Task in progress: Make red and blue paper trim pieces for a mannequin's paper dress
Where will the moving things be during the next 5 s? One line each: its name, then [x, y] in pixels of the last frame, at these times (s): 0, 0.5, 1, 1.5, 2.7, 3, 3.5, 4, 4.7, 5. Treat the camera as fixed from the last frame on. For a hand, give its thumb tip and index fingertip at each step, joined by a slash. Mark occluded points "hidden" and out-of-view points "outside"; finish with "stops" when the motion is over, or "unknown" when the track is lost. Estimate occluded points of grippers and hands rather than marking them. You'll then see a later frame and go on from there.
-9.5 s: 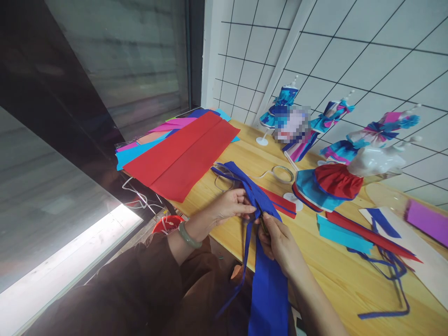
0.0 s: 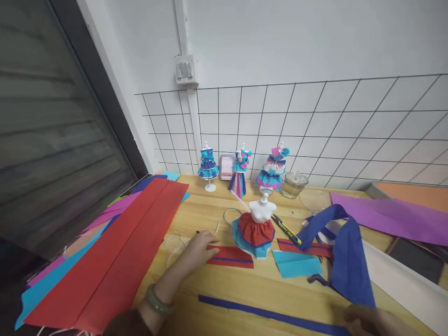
long narrow blue paper strip: [277, 323] [306, 319] stops
red paper rectangle with blue stripe: [230, 257] [237, 277] [224, 287] [233, 272] [238, 278] [240, 280] [240, 285] [241, 284] stops
left hand: [218, 252]/[220, 247] [219, 270]/[222, 273] [227, 288]/[217, 281] [227, 292]/[217, 278] [220, 290]/[224, 297] [219, 294]/[223, 301] [219, 298]/[221, 306] [220, 296]/[218, 298] [225, 313]/[223, 317] [222, 311]/[224, 318]

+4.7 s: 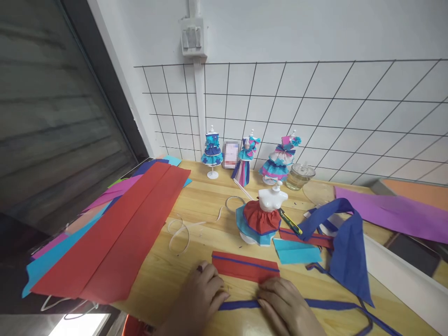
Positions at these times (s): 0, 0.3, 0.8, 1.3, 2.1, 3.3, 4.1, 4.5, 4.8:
long narrow blue paper strip: [309, 303] [309, 303] [309, 303] [314, 303] [257, 295] [271, 277] [275, 286] [278, 306] [276, 302]
left hand: [225, 292]/[223, 296] [222, 290]/[224, 296] [223, 287]/[224, 294] [236, 293]/[239, 305] [219, 286]/[227, 283] [216, 269]/[216, 278] [213, 274]/[214, 280] [223, 263]/[224, 257] [223, 263]/[225, 260]
right hand: [264, 303]/[258, 298] [261, 301]/[257, 300] [263, 306]/[260, 308] [269, 305]/[264, 307] [267, 294]/[267, 306] [280, 280]/[284, 296] [282, 288]/[289, 302] [293, 303]/[294, 309] [287, 284]/[285, 288]

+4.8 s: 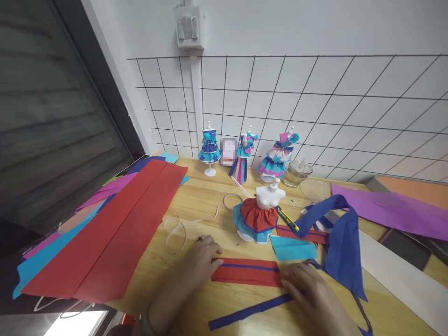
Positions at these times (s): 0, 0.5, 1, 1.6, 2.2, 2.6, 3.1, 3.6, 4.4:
red paper rectangle with blue stripe: [246, 272] [243, 271] [243, 271] [237, 276] [234, 276] [248, 288] [240, 292] [238, 294] [237, 295]
left hand: [220, 260]/[222, 258] [215, 257]/[219, 255] [221, 266]/[221, 263] [213, 270]/[214, 267] [208, 268]/[211, 265] [244, 284]/[249, 266] [245, 280]/[247, 282] [245, 281]/[246, 282] [240, 288]/[243, 281]
right hand: [284, 281]/[281, 284] [268, 265]/[264, 271] [266, 266]/[265, 248] [267, 265]/[267, 252] [265, 265]/[264, 257] [259, 270]/[258, 263] [261, 272]/[259, 266] [255, 279]/[253, 263] [260, 275]/[258, 265]

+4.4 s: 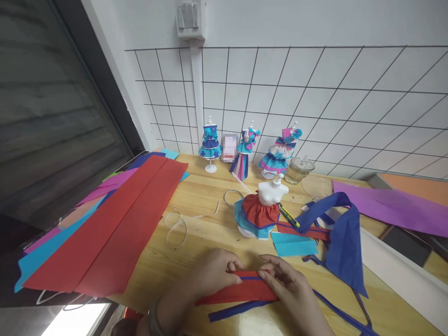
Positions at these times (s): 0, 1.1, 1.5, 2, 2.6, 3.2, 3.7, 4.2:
red paper rectangle with blue stripe: [238, 290] [235, 292] [235, 292] [235, 283] [232, 269] [234, 260] [237, 265] [231, 263]
left hand: [240, 283]/[244, 276] [240, 280]/[242, 285] [237, 279]/[236, 286] [211, 266]/[210, 269] [207, 253]/[203, 256] [203, 246]/[208, 241] [216, 278]/[215, 278] [212, 281]/[220, 276]
right hand: [261, 271]/[259, 261] [256, 271]/[254, 262] [245, 276]/[241, 263] [255, 270]/[254, 260] [261, 263]/[260, 255] [261, 256]/[260, 249] [261, 257]/[260, 250] [255, 265]/[253, 261]

